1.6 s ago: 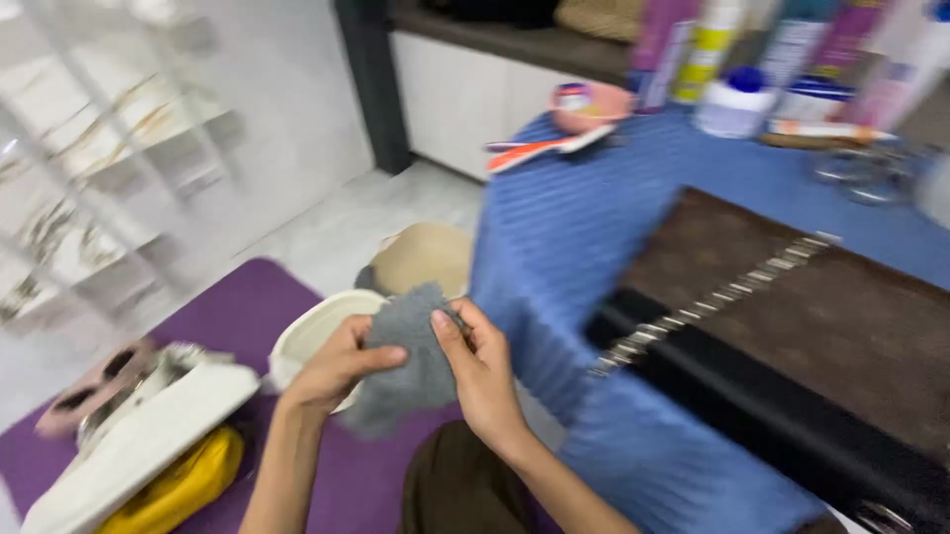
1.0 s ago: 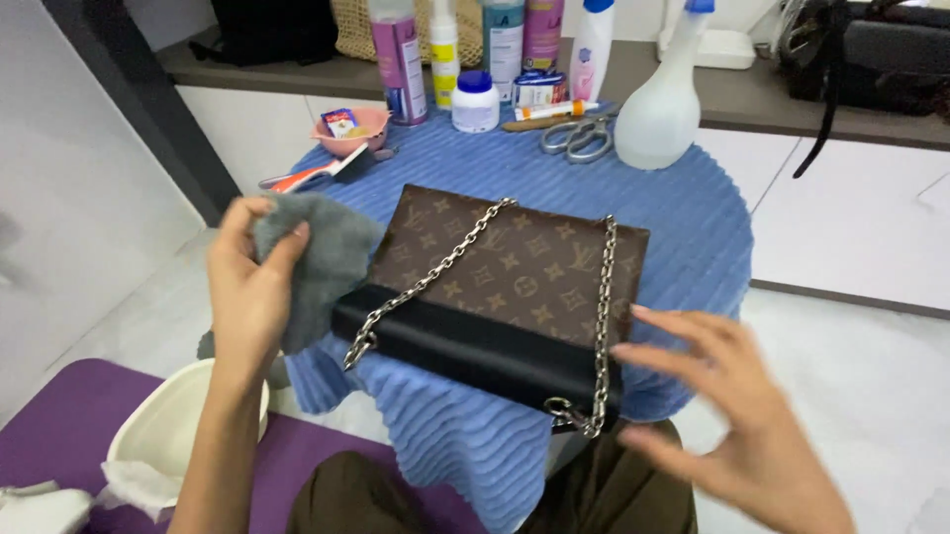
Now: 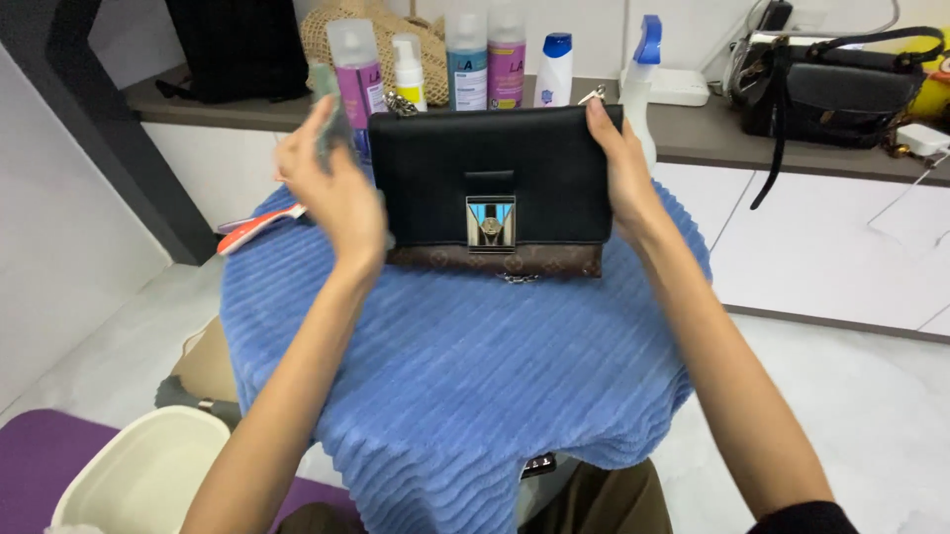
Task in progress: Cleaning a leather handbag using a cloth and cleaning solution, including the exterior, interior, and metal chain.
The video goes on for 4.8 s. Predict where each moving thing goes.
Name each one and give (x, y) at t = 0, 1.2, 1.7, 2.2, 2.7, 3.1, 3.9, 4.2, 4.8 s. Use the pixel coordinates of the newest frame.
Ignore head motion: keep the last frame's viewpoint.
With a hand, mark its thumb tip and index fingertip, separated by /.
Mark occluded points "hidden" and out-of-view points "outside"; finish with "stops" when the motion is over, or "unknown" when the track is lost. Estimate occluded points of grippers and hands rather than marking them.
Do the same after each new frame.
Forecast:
green-grey cleaning cloth: (332, 126) (446, 150) (448, 156) (508, 199) (557, 213) (567, 212) (579, 129) (440, 136) (462, 139)
left hand: (342, 153)/(331, 103) (454, 165)/(466, 160) (446, 184)/(470, 171) (523, 233)/(565, 200) (578, 264)/(623, 232) (587, 278)/(608, 215) (608, 155)/(628, 112) (438, 138)/(447, 108) (466, 168)/(495, 133)
right hand: (576, 92)/(568, 111) (573, 193)/(618, 175) (549, 203)/(582, 171) (612, 131)/(547, 143) (640, 145)/(575, 164) (643, 139)/(544, 164) (627, 127)/(549, 137) (601, 149)/(547, 155) (594, 155)/(548, 164)

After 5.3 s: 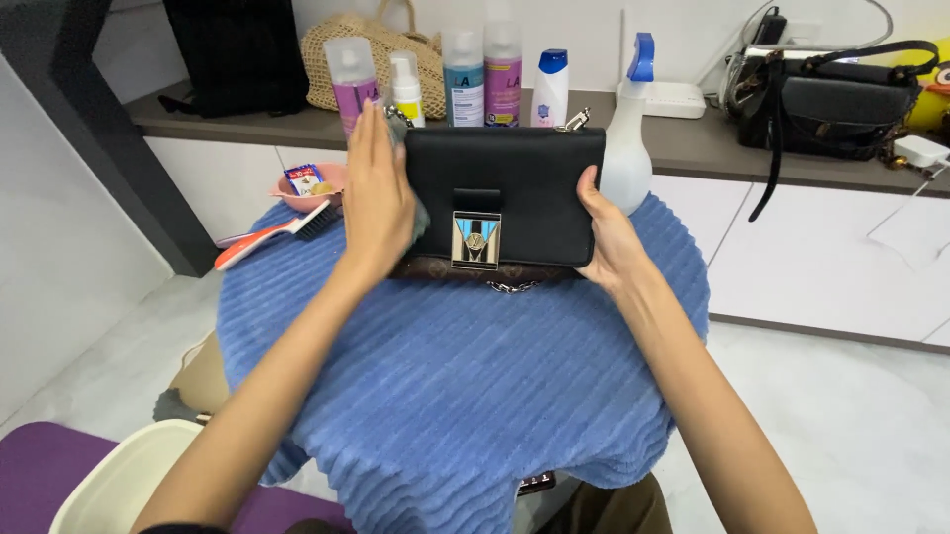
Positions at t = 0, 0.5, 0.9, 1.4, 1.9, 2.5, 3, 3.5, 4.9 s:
green-grey cleaning cloth: (401, 163) (378, 159) (474, 221) (457, 189) (451, 187) (503, 204) (452, 178) (450, 189) (468, 208)
left hand: (397, 149)/(382, 109) (406, 217)/(396, 162) (497, 289)/(491, 232) (457, 262)/(468, 208) (455, 259)/(465, 204) (516, 287)/(533, 227) (452, 241)/(473, 206) (436, 203)/(448, 249) (497, 247)/(507, 220)
right hand: (587, 166)/(542, 175) (580, 159)/(541, 167) (607, 149)/(531, 152) (568, 179)/(536, 182) (576, 179)/(541, 185) stops

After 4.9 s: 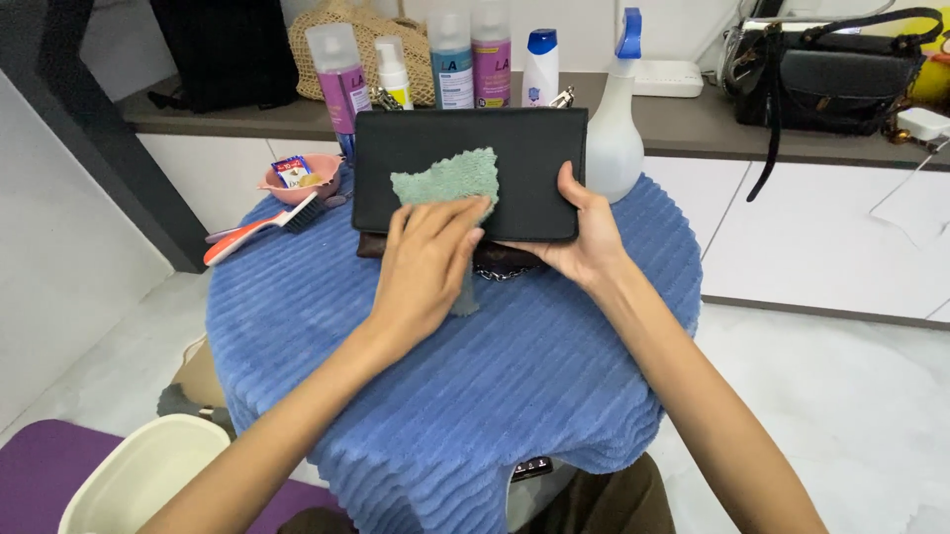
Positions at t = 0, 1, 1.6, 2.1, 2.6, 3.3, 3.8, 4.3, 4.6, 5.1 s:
green-grey cleaning cloth: (448, 193) (474, 186) (338, 248) (504, 341) (493, 353) (315, 262) (578, 190) (495, 170) (355, 149) (116, 89)
black and brown monogram handbag with chain: (469, 185) (457, 186) (452, 244) (391, 306) (396, 305) (438, 281) (424, 250) (449, 219) (444, 218) (436, 152)
left hand: (479, 233)/(489, 205) (467, 214)/(495, 189) (240, 218)/(316, 220) (532, 407)/(508, 348) (488, 413)/(509, 359) (315, 250)/(291, 256) (551, 236)/(580, 180) (513, 134)/(489, 137) (366, 118)/(342, 116) (67, 93)/(88, 78)
right hand: (563, 159)/(527, 168) (576, 147)/(524, 155) (488, 275)/(500, 234) (454, 397)/(447, 361) (454, 380)/(457, 334) (472, 329)/(474, 303) (530, 247)/(530, 237) (569, 235)/(520, 221) (538, 233)/(499, 227) outside/(546, 12)

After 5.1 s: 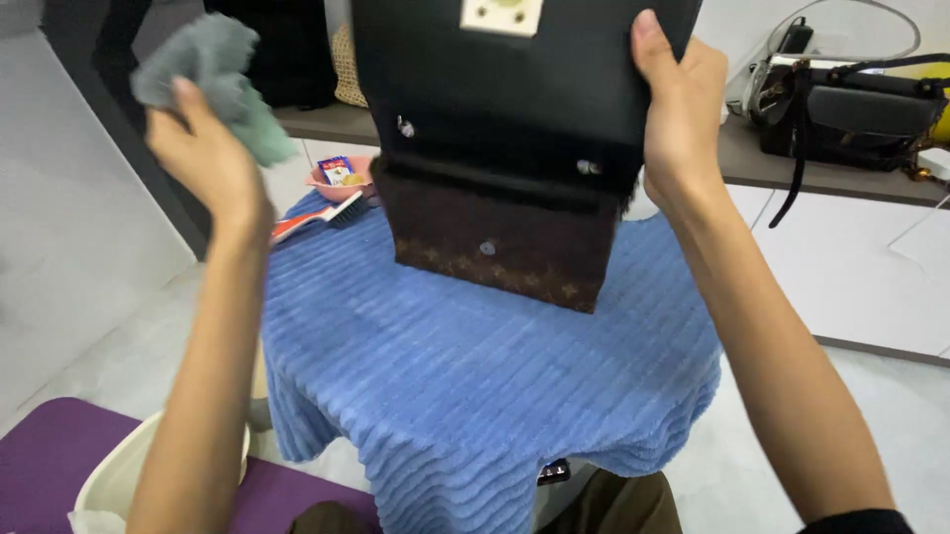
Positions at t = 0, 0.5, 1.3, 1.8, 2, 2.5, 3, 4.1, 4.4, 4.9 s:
green-grey cleaning cloth: (215, 82) (359, 134) (378, 260) (335, 191) (427, 151) (452, 172) (454, 193) (514, 200) (500, 208) (520, 202)
black and brown monogram handbag with chain: (505, 156) (497, 231) (495, 290) (480, 292) stops
left hand: (177, 83)/(191, 71) (337, 151)/(352, 96) (404, 287)/(372, 254) (301, 166)/(333, 181) (426, 164)/(429, 164) (482, 208)/(486, 153) (470, 225)/(476, 195) (497, 194)/(506, 177) (480, 219)/(493, 203) (521, 253)/(543, 204)
right hand: (641, 15)/(620, 37) (612, 159)/(602, 179) (596, 225)/(572, 219) (577, 246)/(579, 207) (568, 255)/(579, 208) (564, 258)/(563, 223) (564, 256)/(559, 225) (566, 262)/(561, 231) stops

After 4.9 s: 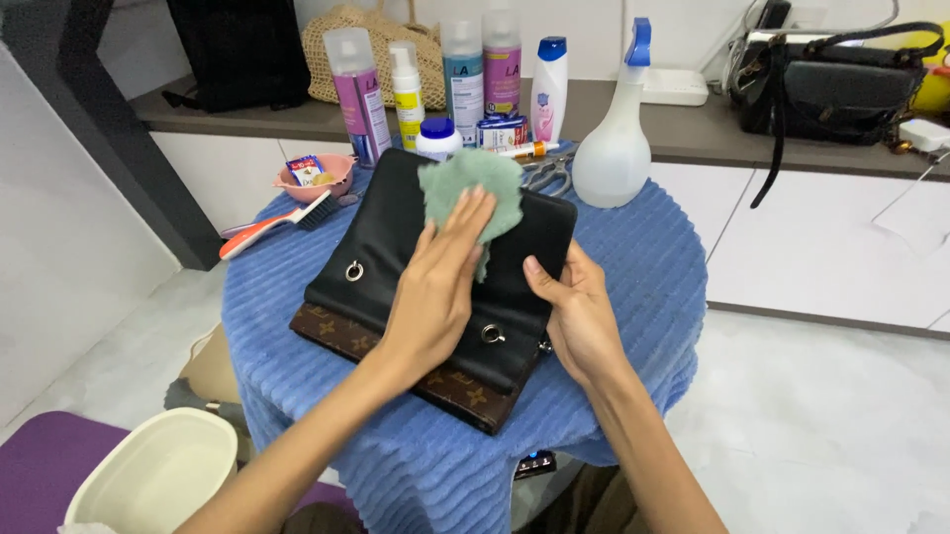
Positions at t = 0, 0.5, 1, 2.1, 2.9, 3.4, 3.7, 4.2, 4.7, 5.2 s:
green-grey cleaning cloth: (472, 196) (445, 212) (443, 191) (566, 215) (519, 281) (398, 200) (361, 238) (538, 322) (512, 325) (373, 269)
left hand: (476, 249)/(496, 197) (456, 249)/(457, 203) (474, 211)/(463, 171) (546, 228)/(573, 166) (531, 359)/(548, 303) (408, 208)/(393, 170) (348, 253)/(363, 229) (493, 364)/(551, 325) (527, 370)/(519, 342) (357, 298)/(356, 285)
right hand: (529, 254)/(524, 223) (526, 256)/(522, 222) (524, 253)/(519, 219) (593, 236)/(564, 211) (563, 242)/(555, 210) (545, 246)/(543, 203) (551, 244)/(546, 203) (561, 241)/(552, 213) (517, 256)/(526, 213) (523, 259)/(529, 216)

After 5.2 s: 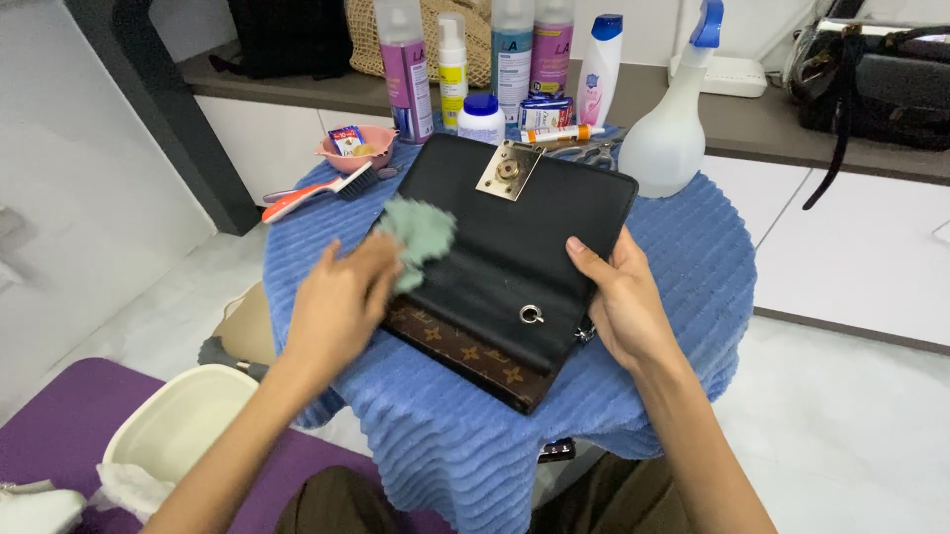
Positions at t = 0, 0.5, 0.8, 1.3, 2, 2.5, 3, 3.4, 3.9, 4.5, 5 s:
green-grey cleaning cloth: (414, 239) (447, 243) (357, 230) (544, 304) (431, 215) (432, 341) (354, 281) (518, 365) (286, 260) (354, 259) (469, 298)
black and brown monogram handbag with chain: (497, 267) (497, 266) (494, 266) (485, 256) (485, 267) (489, 217) (473, 242) (479, 245) (467, 245) (430, 350) (436, 339)
left hand: (397, 267)/(397, 254) (430, 277)/(430, 265) (360, 252)/(362, 259) (563, 348)/(574, 323) (440, 263)/(448, 236) (386, 337)/(393, 310) (364, 291)/(362, 280) (529, 402)/(537, 387) (260, 249)/(264, 245) (337, 256)/(330, 254) (493, 267)/(520, 271)
right hand: (569, 239)/(577, 196) (564, 241)/(573, 194) (566, 240)/(576, 195) (565, 235)/(560, 209) (570, 224)/(567, 199) (566, 143)/(561, 115) (561, 149)/(549, 143) (581, 182)/(572, 176) (568, 189)/(550, 167) outside (538, 248)/(518, 213)

